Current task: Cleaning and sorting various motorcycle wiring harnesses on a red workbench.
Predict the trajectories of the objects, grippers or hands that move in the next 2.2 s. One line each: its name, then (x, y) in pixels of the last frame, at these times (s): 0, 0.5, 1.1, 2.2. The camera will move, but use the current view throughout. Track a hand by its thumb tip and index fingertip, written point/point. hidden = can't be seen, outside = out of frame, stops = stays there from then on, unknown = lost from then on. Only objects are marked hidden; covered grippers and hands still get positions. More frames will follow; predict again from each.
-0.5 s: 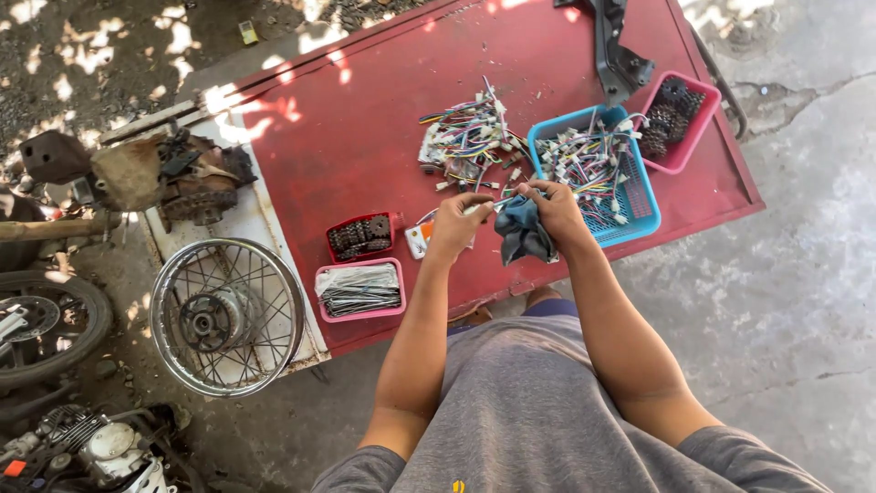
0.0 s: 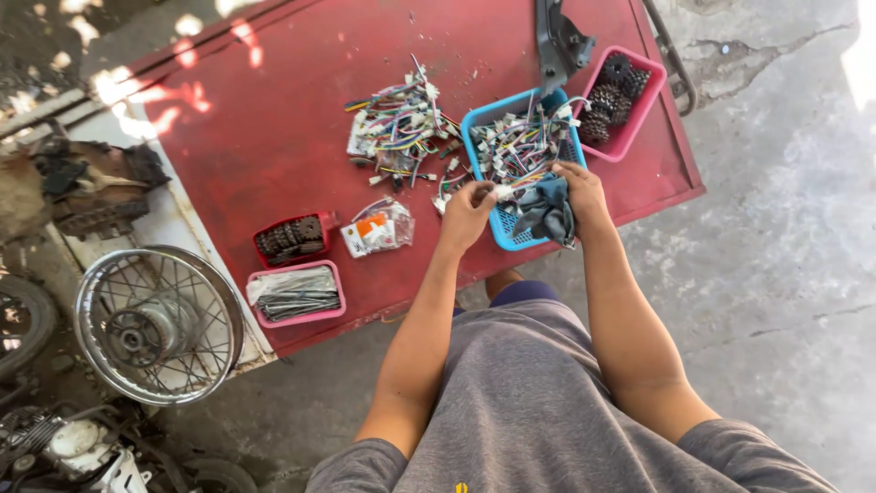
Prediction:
blue-gray cleaning rag: (545, 211) (481, 210) (432, 230) (435, 246)
small wiring harness with white connector: (517, 186) (453, 203) (416, 227) (424, 224)
left hand: (496, 192)/(494, 184) (453, 205)/(455, 202) (407, 223)/(413, 226) (423, 229)/(425, 229)
right hand: (555, 167)/(548, 173) (493, 174)/(481, 183) (431, 195)/(424, 208) (429, 230)/(427, 227)

